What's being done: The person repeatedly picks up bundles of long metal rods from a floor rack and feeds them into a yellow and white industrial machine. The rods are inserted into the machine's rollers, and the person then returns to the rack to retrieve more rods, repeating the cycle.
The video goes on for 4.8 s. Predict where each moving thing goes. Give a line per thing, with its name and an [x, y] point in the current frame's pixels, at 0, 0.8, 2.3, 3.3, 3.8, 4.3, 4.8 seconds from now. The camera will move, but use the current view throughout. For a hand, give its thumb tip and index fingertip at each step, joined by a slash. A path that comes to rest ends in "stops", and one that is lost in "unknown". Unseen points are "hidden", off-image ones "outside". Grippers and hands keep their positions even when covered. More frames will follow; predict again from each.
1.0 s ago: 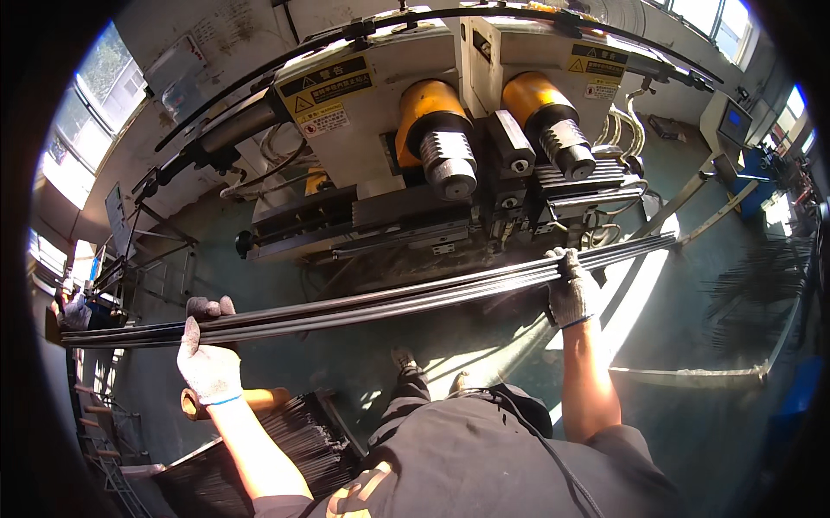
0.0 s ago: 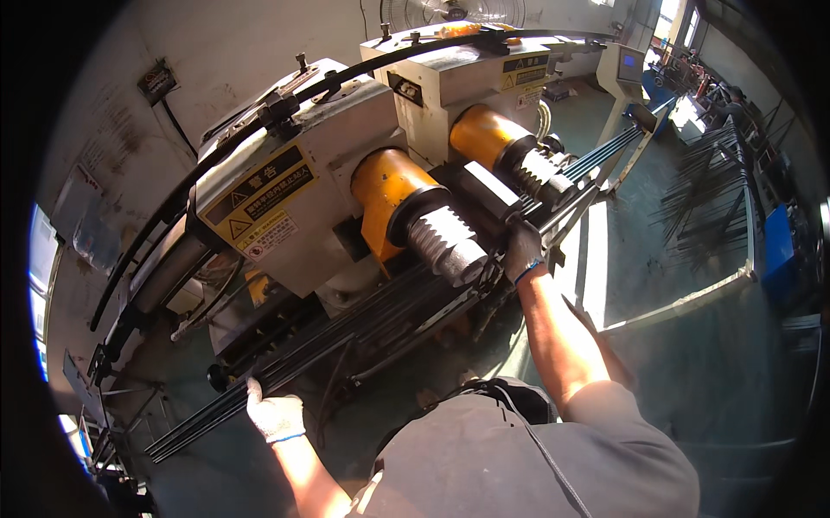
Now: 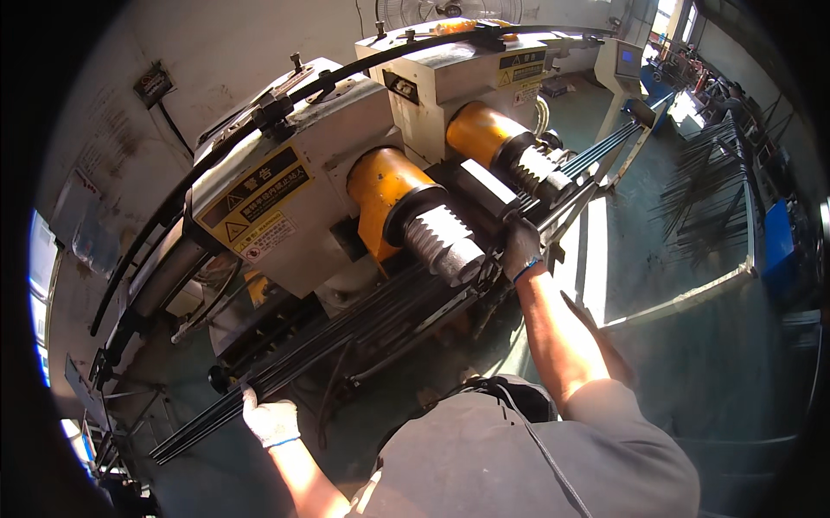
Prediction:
bundle of long metal rods: [410, 289] [406, 308] [369, 327] [366, 326] [404, 308] [404, 308] [409, 298]
left hand: [246, 384]/[255, 371] [258, 388]/[265, 377] [176, 458]/[182, 448] [182, 456]/[187, 448] [184, 476]/[187, 460] [342, 413]/[334, 408] [329, 400]/[325, 385]
right hand: [506, 212]/[499, 215] [545, 260]/[538, 258] [502, 342]/[507, 352] [503, 348]/[505, 358] [466, 341]/[470, 346] [535, 305]/[538, 312] [506, 314]/[509, 321]

